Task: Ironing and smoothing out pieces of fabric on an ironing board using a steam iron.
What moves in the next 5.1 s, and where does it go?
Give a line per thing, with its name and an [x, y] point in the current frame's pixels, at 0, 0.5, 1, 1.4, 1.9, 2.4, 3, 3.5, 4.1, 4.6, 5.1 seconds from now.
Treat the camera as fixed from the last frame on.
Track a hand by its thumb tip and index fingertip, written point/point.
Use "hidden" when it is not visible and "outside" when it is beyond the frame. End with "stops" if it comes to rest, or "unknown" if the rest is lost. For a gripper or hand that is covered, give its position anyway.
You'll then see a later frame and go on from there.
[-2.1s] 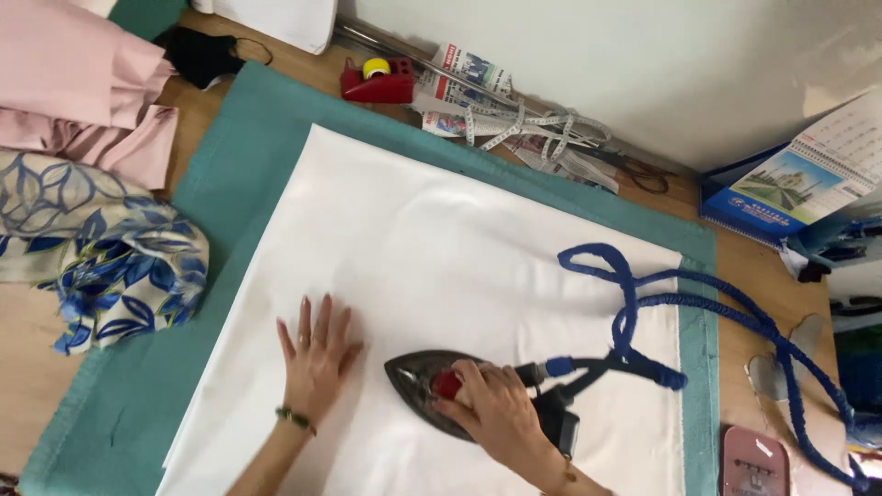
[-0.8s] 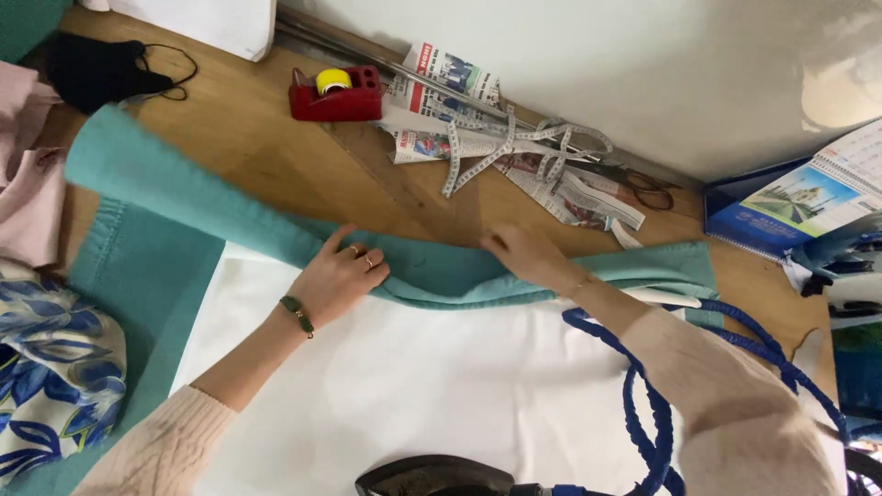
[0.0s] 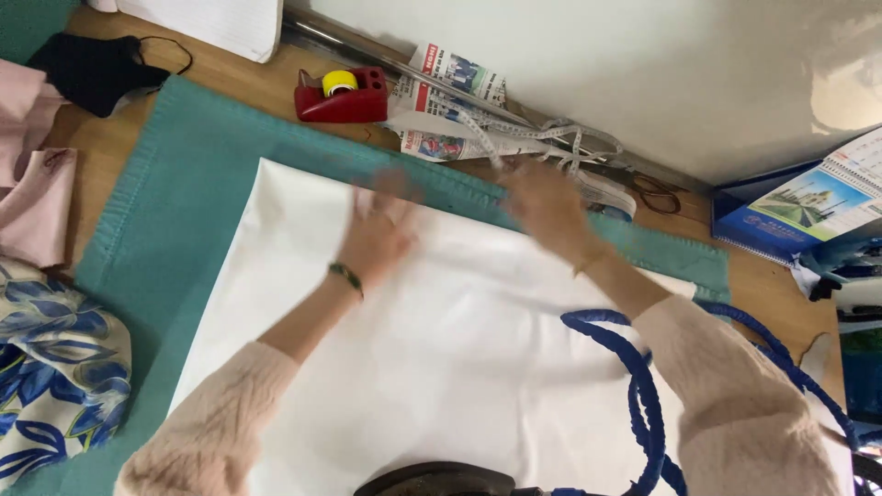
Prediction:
black steam iron with red handle and blue hose: [444, 484] [444, 484] outside [446, 423] [444, 253] [465, 383] outside [583, 338] [564, 324] outside outside
left hand: [410, 230]/[418, 197] [266, 201]/[241, 157] outside outside outside outside outside outside outside outside outside
right hand: [503, 207]/[505, 187] [591, 231]/[600, 207] outside [413, 441]/[451, 428] [405, 235]/[449, 230] [429, 397]/[470, 377] outside [571, 334]/[611, 329] [550, 328]/[585, 315] outside outside

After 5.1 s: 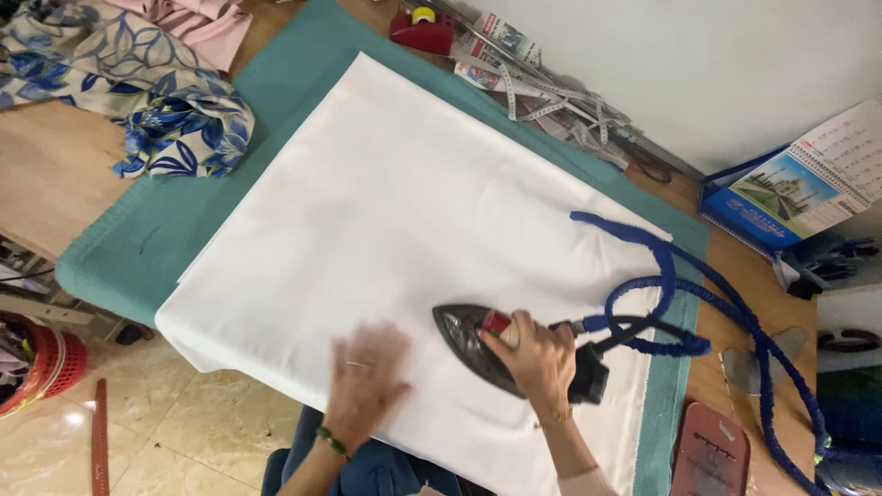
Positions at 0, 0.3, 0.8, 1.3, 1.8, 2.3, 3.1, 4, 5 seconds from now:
black steam iron with red handle and blue hose: [506, 350] [542, 293] [548, 248] [521, 165] [507, 206] [547, 372] [651, 293] [633, 360] [624, 235]
left hand: [400, 376]/[386, 329] [205, 385]/[153, 362] [490, 384]/[486, 334] [489, 376]/[483, 343] [496, 430]/[504, 403] [491, 456]/[488, 456] [539, 478]/[562, 432] outside [553, 432]/[559, 379]
right hand: [480, 331]/[518, 325] [521, 264]/[558, 267] [531, 217]/[564, 225] [498, 126]/[533, 138] [481, 178]/[514, 177] [521, 365]/[559, 357] [639, 264]/[673, 264] [614, 351]/[650, 348] [614, 194]/[643, 214]

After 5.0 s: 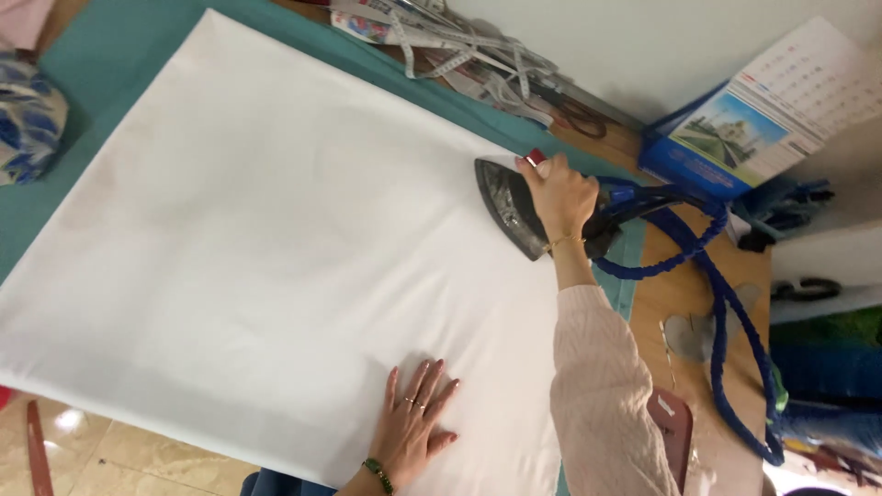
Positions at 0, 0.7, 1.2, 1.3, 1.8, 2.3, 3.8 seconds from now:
black steam iron with red handle and blue hose: [532, 208] [508, 285] [470, 411] [472, 401] [512, 278] [524, 270] [493, 360]
left hand: [457, 439]/[458, 381] [440, 447]/[438, 435] [257, 369]/[211, 325] [187, 348]/[135, 315] [212, 310]/[166, 279] [255, 318]/[227, 282] [65, 325]/[9, 298]
right hand: [515, 163]/[552, 183] [484, 257]/[524, 265] [438, 422]/[485, 407] [440, 409]/[486, 397] [494, 248]/[531, 257] [506, 244]/[542, 243] [471, 342]/[508, 334]

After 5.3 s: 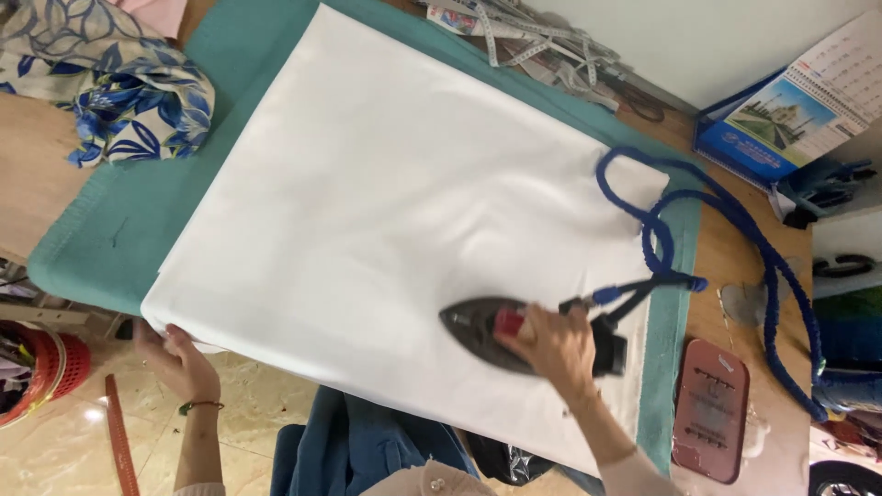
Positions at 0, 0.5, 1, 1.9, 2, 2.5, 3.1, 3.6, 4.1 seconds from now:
black steam iron with red handle and blue hose: [520, 335] [545, 302] [593, 298] [642, 307] [643, 294] [596, 367] [517, 258] [497, 297] [496, 304]
left hand: [170, 328]/[142, 321] [184, 351]/[178, 356] [191, 387]/[171, 383] [608, 484]/[633, 431] [602, 493]/[634, 441] outside/[604, 493] [533, 474]/[545, 443] [520, 479]/[533, 459] [496, 466]/[496, 453]
right hand: [493, 333]/[534, 325] [526, 287]/[563, 281] [589, 282]/[619, 285] [641, 287]/[672, 290] [644, 273]/[678, 277] [599, 378]/[620, 365] [495, 242]/[531, 234] [472, 289]/[509, 280] [472, 301]/[508, 292]

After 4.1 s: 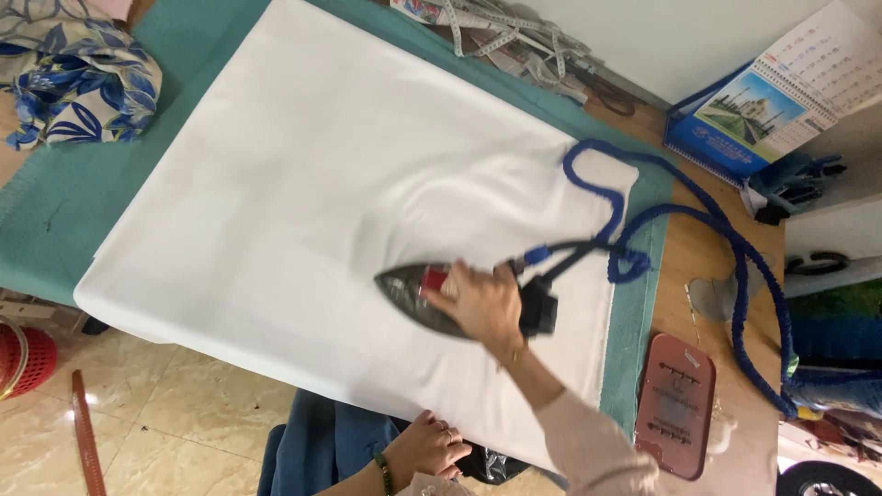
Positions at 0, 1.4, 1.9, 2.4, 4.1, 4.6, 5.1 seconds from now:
black steam iron with red handle and blue hose: [452, 298] [650, 436] [699, 430] [706, 438] stops
white fabric: [365, 234] [365, 234] [368, 225] [370, 217] [388, 251] [397, 213] [404, 174]
left hand: [456, 465]/[456, 452] [232, 331]/[189, 312] unknown
right hand: [419, 293]/[459, 284] [646, 421]/[656, 420] [691, 414]/[725, 400] [571, 491]/[568, 470] unknown

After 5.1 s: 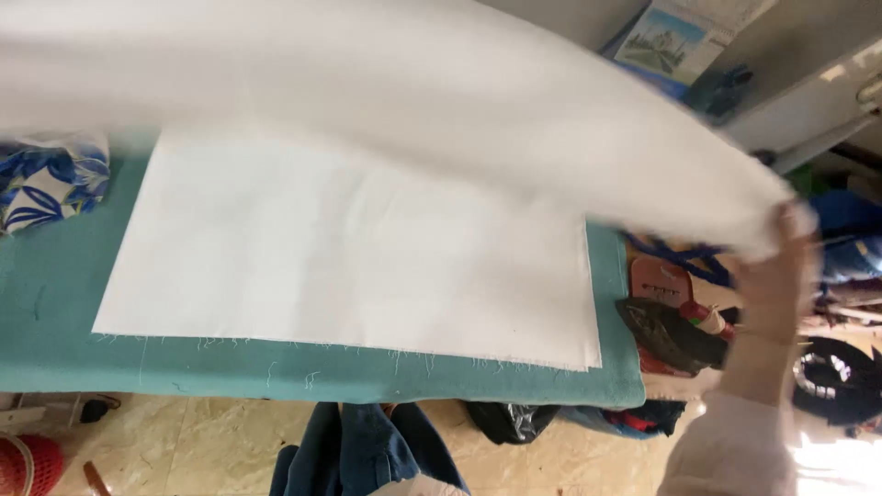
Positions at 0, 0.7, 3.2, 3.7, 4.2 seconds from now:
white fabric: [365, 179] [370, 192] [361, 194] stops
right hand: [733, 245]/[781, 203] [533, 320]/[553, 288] [600, 296]/[610, 298] [617, 291]/[616, 295] [588, 311]/[594, 314]

